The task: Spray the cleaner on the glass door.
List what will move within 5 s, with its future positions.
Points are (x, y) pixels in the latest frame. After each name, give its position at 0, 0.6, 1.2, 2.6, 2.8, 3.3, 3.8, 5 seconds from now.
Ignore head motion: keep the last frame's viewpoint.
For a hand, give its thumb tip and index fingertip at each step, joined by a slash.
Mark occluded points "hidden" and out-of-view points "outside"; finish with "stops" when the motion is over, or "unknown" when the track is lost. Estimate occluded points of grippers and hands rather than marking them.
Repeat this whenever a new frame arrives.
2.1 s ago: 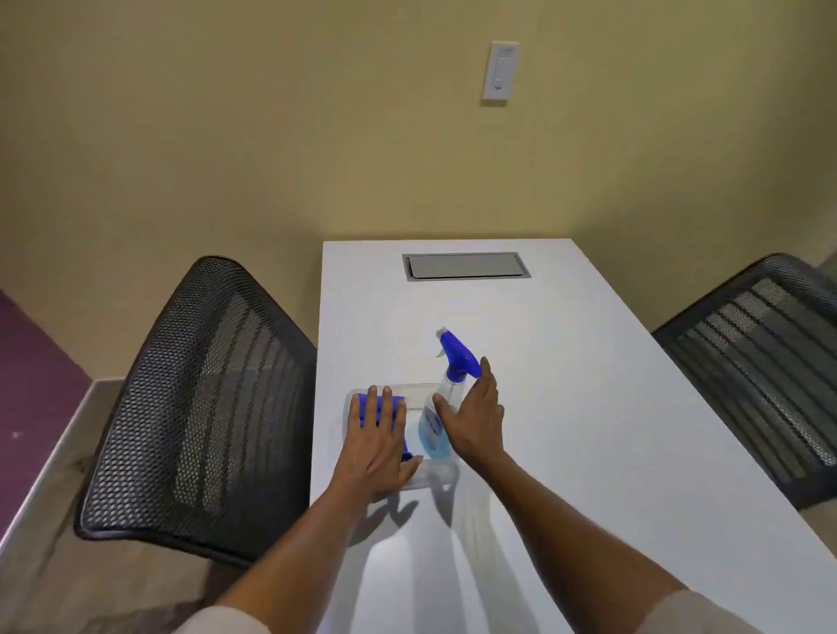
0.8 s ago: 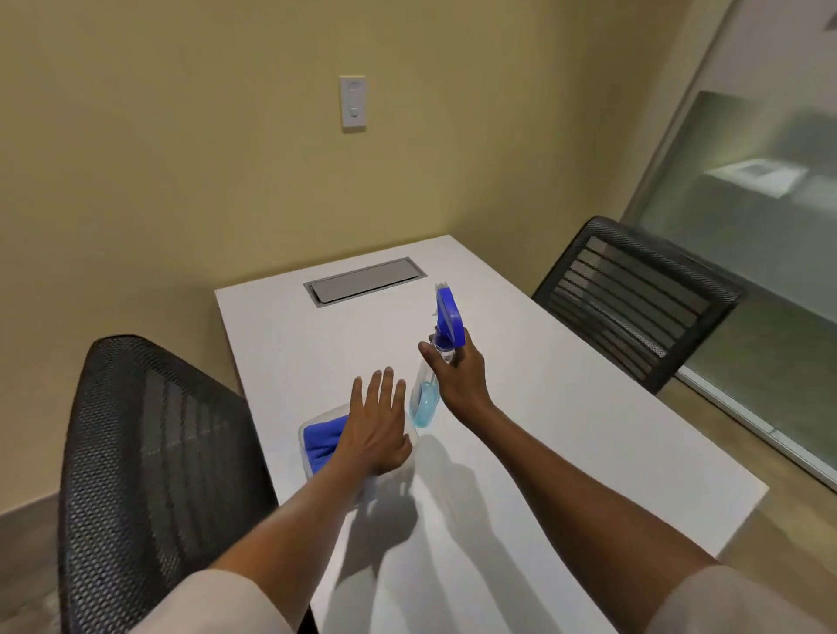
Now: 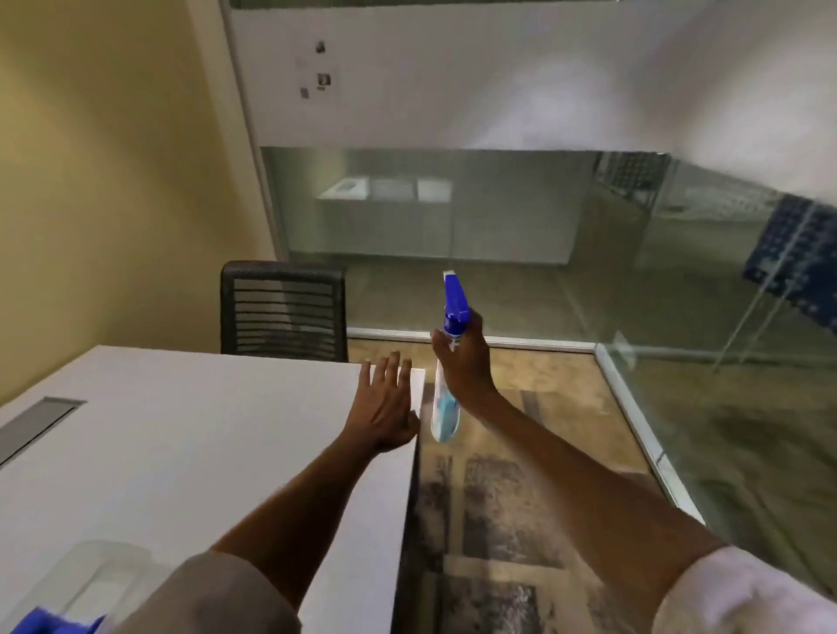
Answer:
clear spray bottle with blue nozzle: (450, 366) outside outside hidden hidden hidden hidden hidden
left hand: (420, 411)/(406, 360) (800, 498)/(781, 440) outside unknown
right hand: (432, 332)/(452, 313) outside outside unknown

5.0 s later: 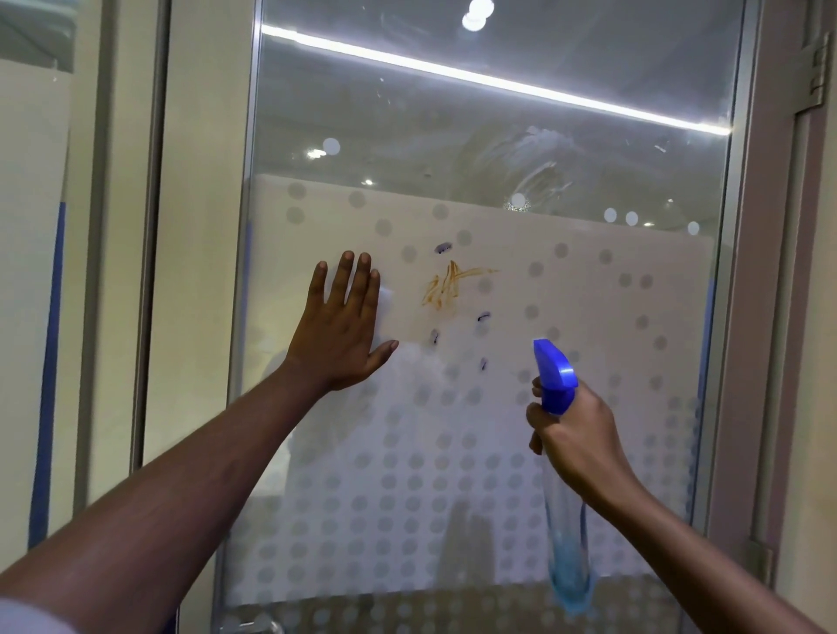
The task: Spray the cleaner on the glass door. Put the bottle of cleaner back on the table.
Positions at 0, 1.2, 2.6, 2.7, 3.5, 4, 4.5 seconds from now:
clear spray bottle with blue nozzle: (562, 481) (453, 393) (463, 429) (446, 442) outside hidden hidden
left hand: (396, 332)/(370, 266) (398, 335)/(372, 266) (379, 386)/(363, 316) (362, 401)/(347, 330) outside unknown
right hand: (537, 411)/(536, 402) (405, 329)/(417, 322) (450, 369)/(449, 368) (430, 379)/(429, 378) outside unknown

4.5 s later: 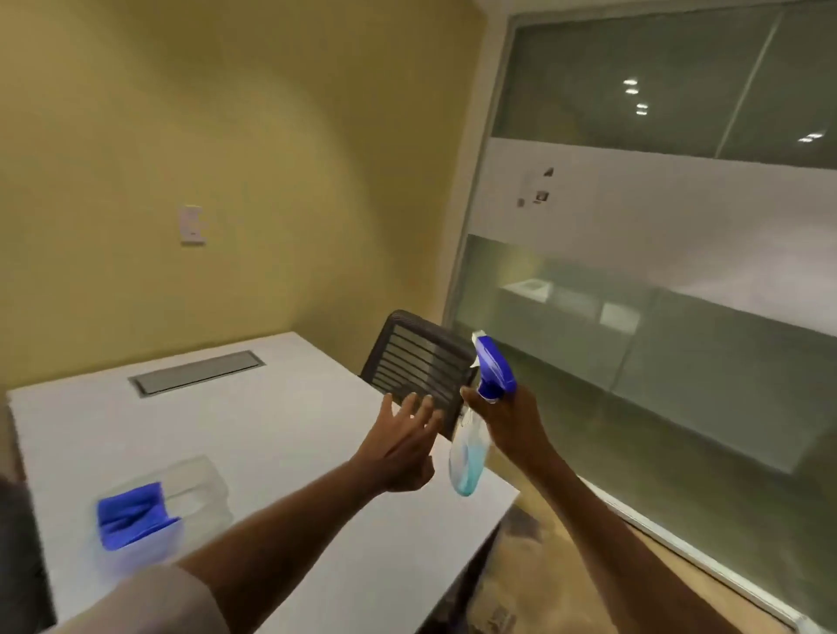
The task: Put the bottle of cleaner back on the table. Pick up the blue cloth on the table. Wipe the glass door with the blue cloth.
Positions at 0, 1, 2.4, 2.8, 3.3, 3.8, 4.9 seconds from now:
clear spray bottle with blue nozzle: (477, 418) (257, 430) (237, 438) stops
blue cloth: (135, 515) (135, 515) (135, 515) (146, 507) (143, 528) (150, 475) (467, 474)
left hand: (425, 475)/(432, 422) (184, 504)/(174, 468) (165, 512)/(127, 499) (141, 513)/(111, 488) (144, 526)/(109, 496) (155, 458)/(106, 460) (443, 395)/(459, 410)
right hand: (466, 392)/(486, 399) (238, 421)/(255, 407) (217, 468)/(251, 449) (156, 494)/(159, 486) (141, 517)/(143, 515) (154, 466)/(150, 459) (527, 474)/(548, 457)

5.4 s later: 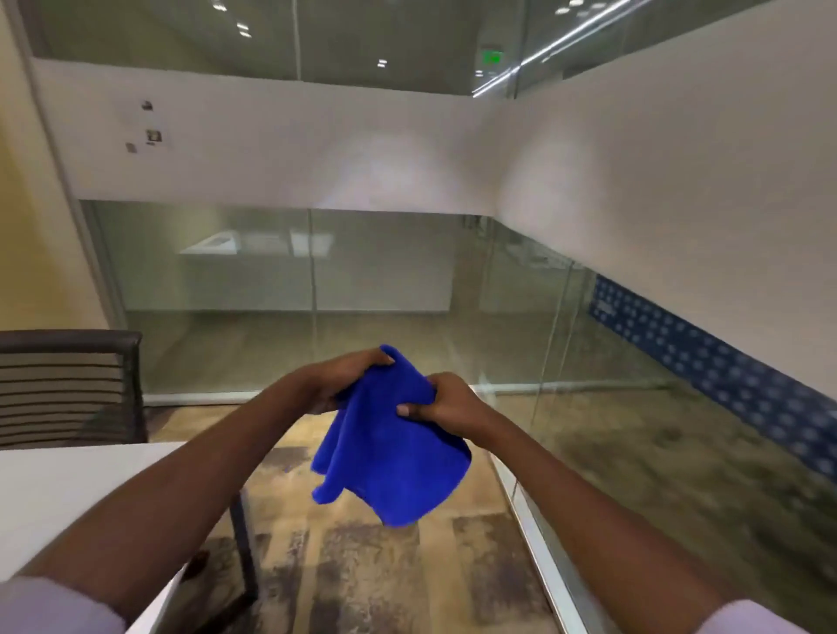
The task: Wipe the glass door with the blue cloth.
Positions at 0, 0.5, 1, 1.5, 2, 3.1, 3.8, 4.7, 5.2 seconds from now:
blue cloth: (390, 439) (666, 466) outside hidden hidden hidden hidden hidden hidden
left hand: (391, 360)/(396, 384) (657, 430)/(664, 421) outside unknown
right hand: (394, 407)/(409, 409) (694, 402)/(678, 406) outside unknown

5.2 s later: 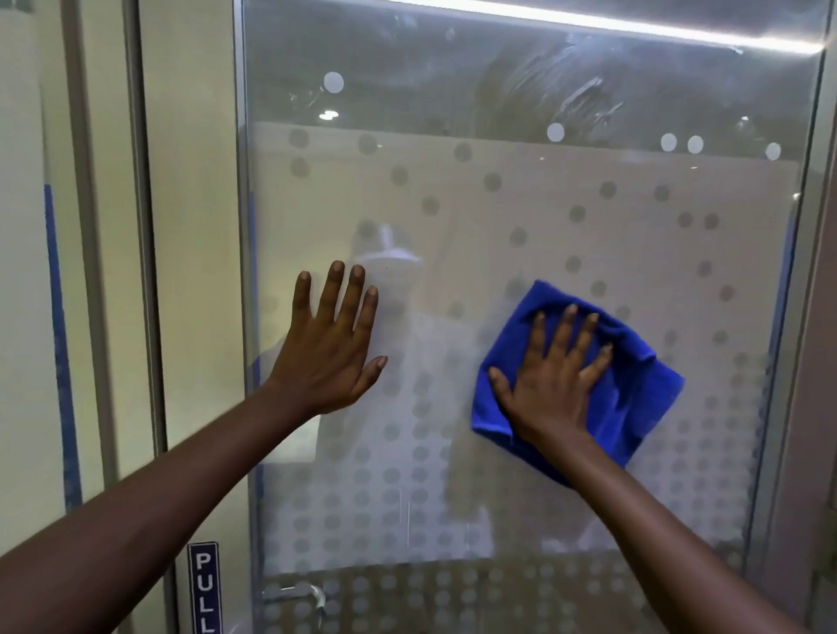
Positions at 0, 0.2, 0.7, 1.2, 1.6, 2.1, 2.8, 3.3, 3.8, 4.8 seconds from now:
blue cloth: (575, 384) (591, 328) (454, 308) (515, 413) (603, 317) (467, 342) (593, 291) (467, 322) (595, 327) (543, 413)
left hand: (385, 346)/(370, 281) (385, 345)/(370, 281) (376, 349)/(354, 274) (363, 368)/(341, 299) (363, 368)/(342, 299) (352, 363)/(340, 299) (359, 367)/(341, 302) (358, 368)/(340, 302) (360, 367)/(340, 302) (372, 372)/(344, 310)
right hand: (490, 367)/(541, 318) (513, 293)/(571, 255) (364, 313)/(391, 245) (434, 421)/(455, 354) (523, 285)/(578, 244) (377, 345)/(409, 279) (513, 259)/(571, 217) (374, 325)/(405, 255) (512, 302)/(562, 253) (460, 422)/(483, 356)

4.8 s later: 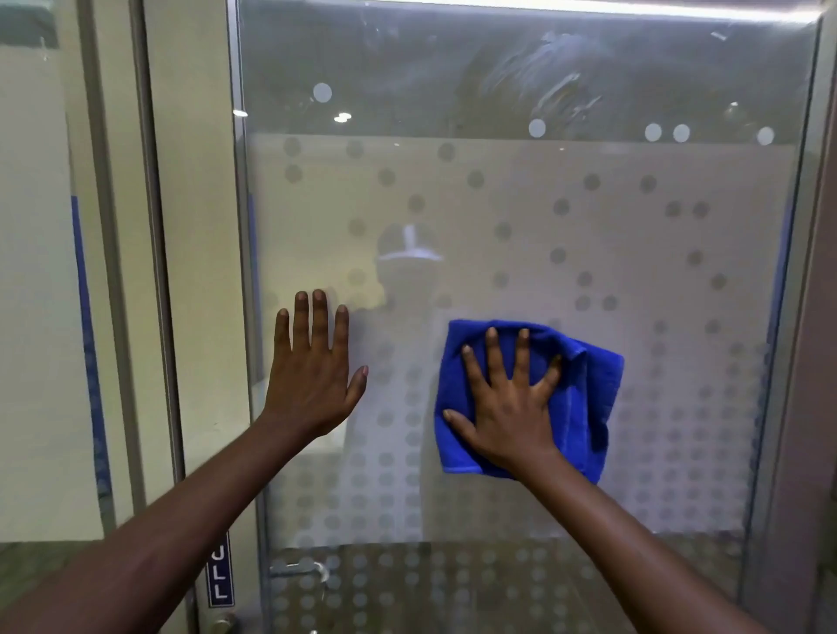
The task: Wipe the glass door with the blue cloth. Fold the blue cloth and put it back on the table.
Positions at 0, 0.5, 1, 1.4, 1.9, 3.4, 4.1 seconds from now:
blue cloth: (528, 400) (520, 330) (526, 350) (456, 402) (246, 533) hidden hidden
left hand: (363, 362)/(336, 304) (414, 337)/(382, 304) (472, 317)/(464, 326) (419, 353)/(425, 366) (202, 500)/(204, 475) unknown
right hand: (448, 409)/(471, 346) (460, 313)/(466, 267) (519, 315)/(548, 281) (497, 355)/(523, 366) (304, 429)/(325, 431) unknown

